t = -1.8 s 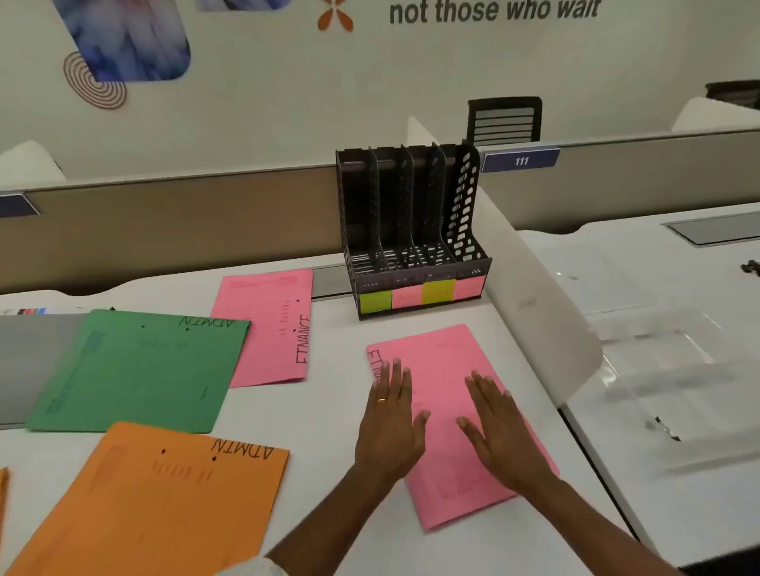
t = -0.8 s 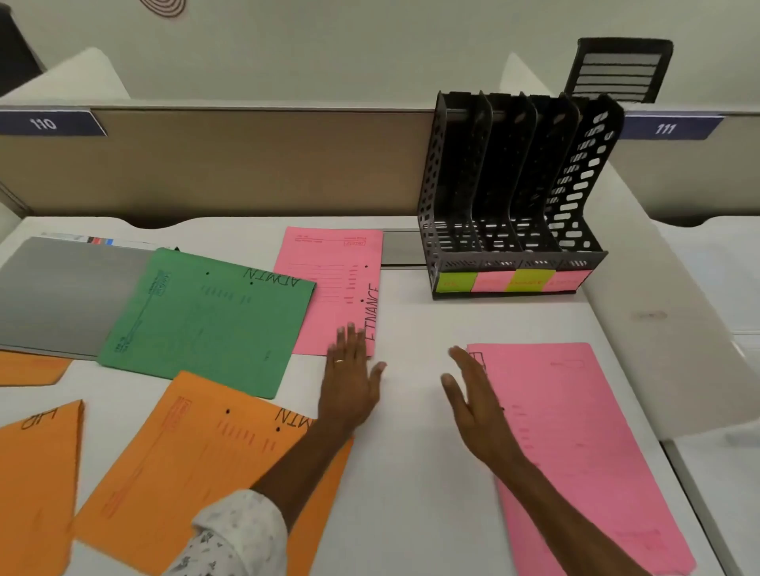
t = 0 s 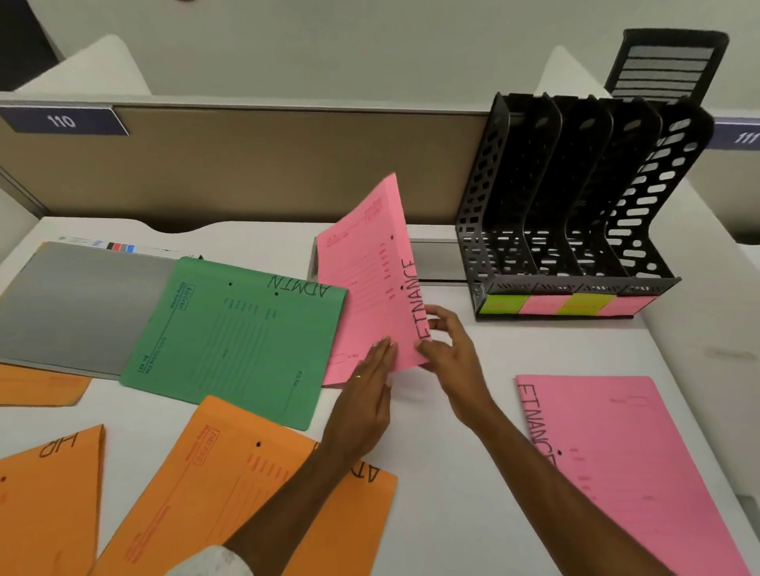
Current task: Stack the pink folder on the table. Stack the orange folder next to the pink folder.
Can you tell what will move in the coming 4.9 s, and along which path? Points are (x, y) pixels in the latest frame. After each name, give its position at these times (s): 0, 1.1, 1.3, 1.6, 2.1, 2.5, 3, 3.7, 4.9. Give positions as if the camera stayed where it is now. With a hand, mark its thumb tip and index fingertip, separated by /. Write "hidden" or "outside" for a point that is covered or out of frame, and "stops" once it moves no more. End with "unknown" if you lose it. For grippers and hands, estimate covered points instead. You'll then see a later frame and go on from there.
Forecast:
pink FINANCE folder: (370, 285) (641, 365) (646, 463) (613, 495) (639, 478) stops
orange ADMIN folder: (237, 505) (237, 505) (237, 505) (237, 505) (237, 505) (237, 505) (271, 523) (343, 476) (470, 486)
left hand: (387, 380)/(389, 342) (612, 412)/(606, 381) (621, 491)/(615, 461) (609, 569)/(560, 482) (582, 557)/(557, 487) (362, 519)/(335, 463) (175, 520)/(164, 479) (251, 555)/(257, 517) outside/(415, 556)
right hand: (420, 340)/(425, 309) (757, 509)/(741, 470) outside (736, 561)/outside outside/(653, 530) (469, 561)/(471, 512) (365, 537)/(387, 511) (458, 560)/(504, 523) (475, 550)/(505, 492)

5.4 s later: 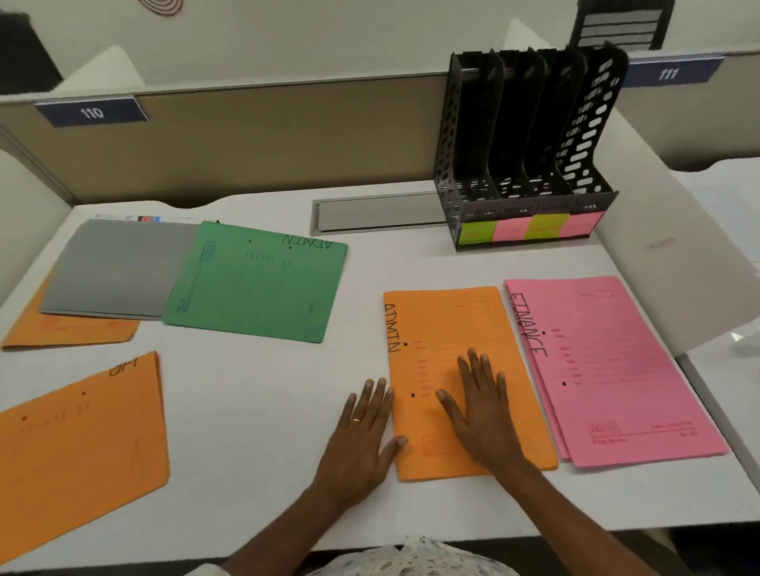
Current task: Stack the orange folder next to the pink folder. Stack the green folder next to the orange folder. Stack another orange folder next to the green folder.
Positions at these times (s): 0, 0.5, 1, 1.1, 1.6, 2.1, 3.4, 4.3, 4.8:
green ADMIN folder: (259, 279) (259, 279) (259, 279) (254, 282) (249, 279) (331, 305) (469, 373) (429, 371) (429, 371)
left hand: (401, 435)/(388, 389) (225, 317)/(202, 296) (178, 298)/(170, 298) (171, 294)/(177, 296) (179, 305)/(187, 295) (280, 375)/(285, 349) (358, 455)/(348, 424) outside outside
right hand: (441, 392)/(464, 354) (295, 343)/(315, 309) (276, 349)/(300, 319) (279, 345)/(301, 317) (279, 308)/(290, 312) (394, 317)/(402, 297) (425, 401)/(441, 364) (118, 433)/(154, 398) (119, 417)/(153, 396)

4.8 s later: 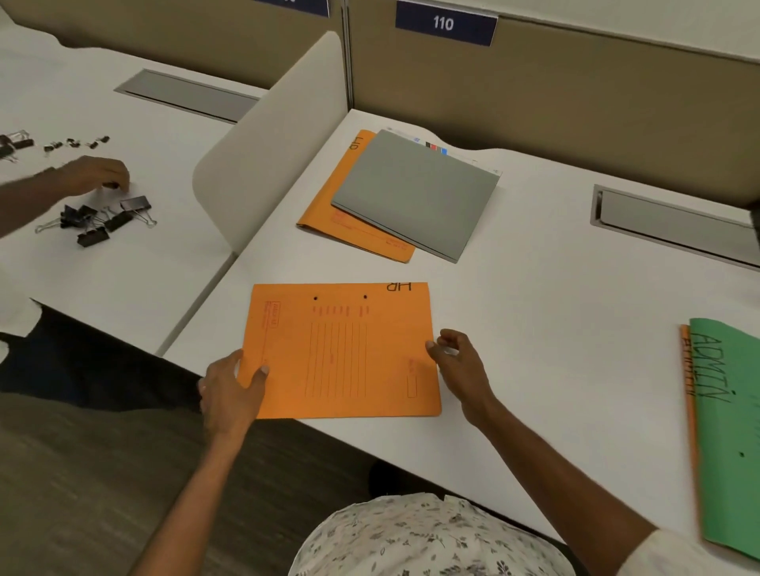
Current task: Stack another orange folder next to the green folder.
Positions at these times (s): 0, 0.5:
orange HR folder: (341, 348) (361, 344)
left hand: (267, 369)/(243, 359) (277, 375)/(272, 360)
right hand: (431, 341)/(445, 331) (464, 333)/(487, 321)

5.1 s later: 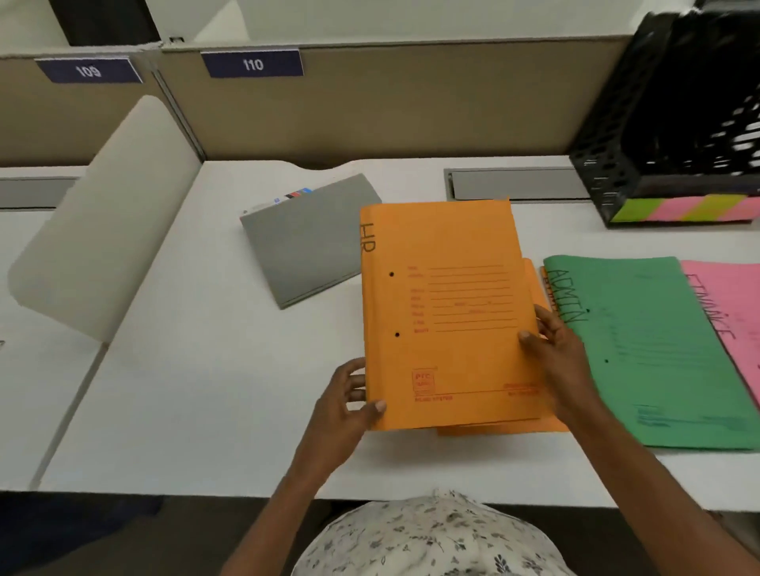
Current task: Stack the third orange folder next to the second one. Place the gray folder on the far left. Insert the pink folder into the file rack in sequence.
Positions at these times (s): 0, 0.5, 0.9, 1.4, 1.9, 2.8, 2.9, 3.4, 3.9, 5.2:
orange HR folder: (451, 315) (489, 339) stops
gray ring binder: (309, 240) (309, 240) (309, 240) (309, 240) (322, 237) (342, 252) (326, 263) (338, 339) (333, 359) (311, 322)
left hand: (393, 400)/(379, 363) (436, 413)/(425, 364) (425, 401)/(411, 361) (299, 299)/(283, 271) (255, 218)/(242, 205) (246, 272)/(229, 247) (247, 289)/(220, 265) (267, 386)/(245, 387) (310, 421)/(272, 408) (700, 468)/(688, 412)
right hand: (526, 335)/(534, 305) (516, 396)/(517, 360) (483, 395)/(494, 362) (358, 319)/(367, 291) (317, 297)/(327, 277) (347, 252)/(345, 259) (343, 254)/(345, 261) (370, 366)/(377, 331) (358, 443)/(365, 379) (747, 495)/outside

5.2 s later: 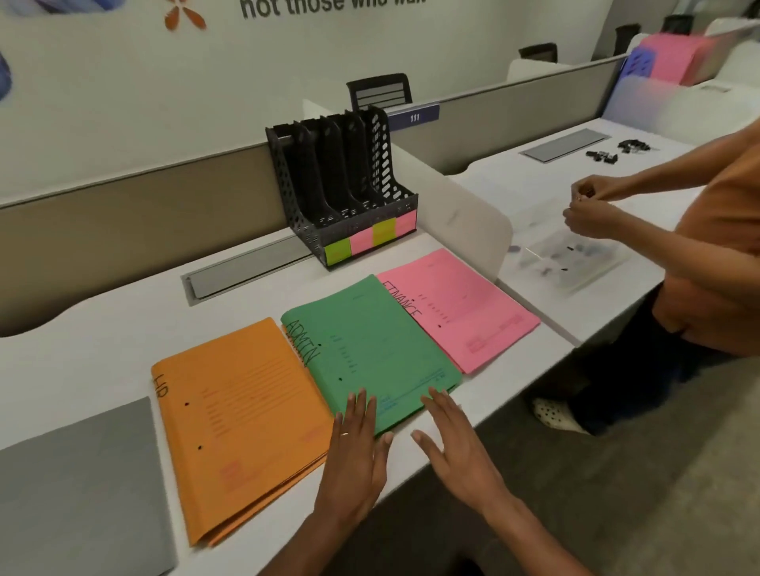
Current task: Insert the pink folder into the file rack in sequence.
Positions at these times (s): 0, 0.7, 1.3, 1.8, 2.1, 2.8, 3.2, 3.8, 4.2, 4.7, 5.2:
pink FINANCE folder: (457, 306) (457, 306) (455, 302) (452, 298) (456, 275) (458, 163) (430, 62) (393, 87) (392, 108) (408, 106) (408, 106)
left hand: (393, 429)/(376, 391) (471, 371)/(448, 341) (456, 338)/(439, 330) (446, 331)/(425, 325) (445, 312)/(429, 302) (387, 218)/(367, 200) (432, 161)/(412, 134) (391, 178)/(382, 156) (391, 188)/(384, 166) (412, 280)/(393, 266) (436, 327)/(421, 316)
right hand: (423, 429)/(430, 391) (492, 361)/(490, 334) (495, 331)/(508, 308) (486, 339)/(497, 309) (485, 309)/(495, 287) (483, 173)/(478, 164) (438, 115)/(436, 111) (397, 137)/(396, 127) (401, 163)/(401, 160) (441, 271)/(438, 252) (479, 314)/(476, 294)

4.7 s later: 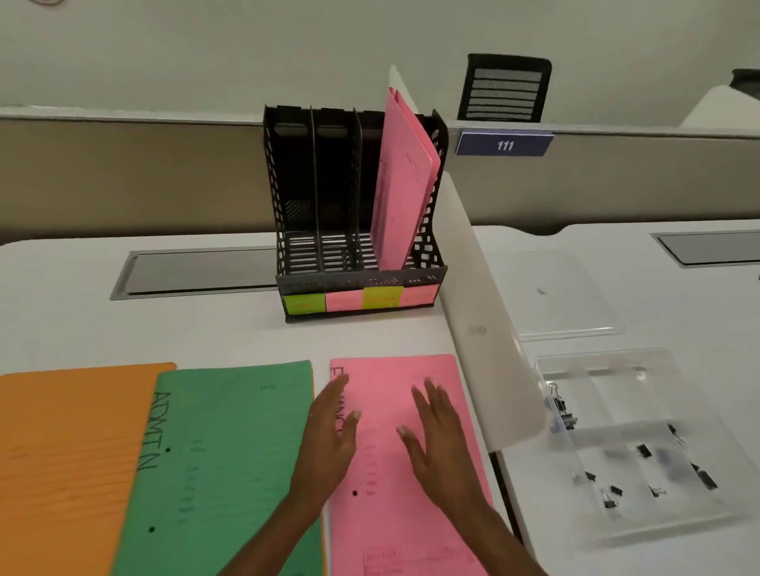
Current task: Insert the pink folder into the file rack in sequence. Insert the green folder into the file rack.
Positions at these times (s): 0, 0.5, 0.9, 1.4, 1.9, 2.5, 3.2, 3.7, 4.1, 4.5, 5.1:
pink FINANCE folder: (401, 469) (406, 472) (400, 429) (404, 352) (418, 299) (404, 246) (493, 88) (418, 111) (385, 168) (365, 166) (370, 186)
pink FINANCE folder: (404, 181) (404, 181) (404, 181) (404, 181) (404, 181) (404, 181) (404, 181) (404, 181) (404, 181) (359, 147) (384, 180)
left hand: (357, 413)/(343, 377) (344, 517)/(339, 478) (311, 484)/(313, 446) (279, 463)/(279, 434) (336, 449)/(340, 425) (347, 394)/(347, 373) (392, 258)/(389, 253) (395, 243)/(381, 213) (387, 253)/(382, 216) (377, 244)/(372, 209) (264, 458)/(246, 421)
right hand: (403, 425)/(419, 385) (428, 518)/(447, 472) (456, 369)/(460, 322) (469, 272)/(453, 263) (534, 267)/(517, 228) (451, 314)/(468, 295) (492, 170)/(514, 171) (425, 169)/(437, 170) (423, 209)/(435, 198) (392, 222)/(391, 197) (362, 405)/(355, 381)

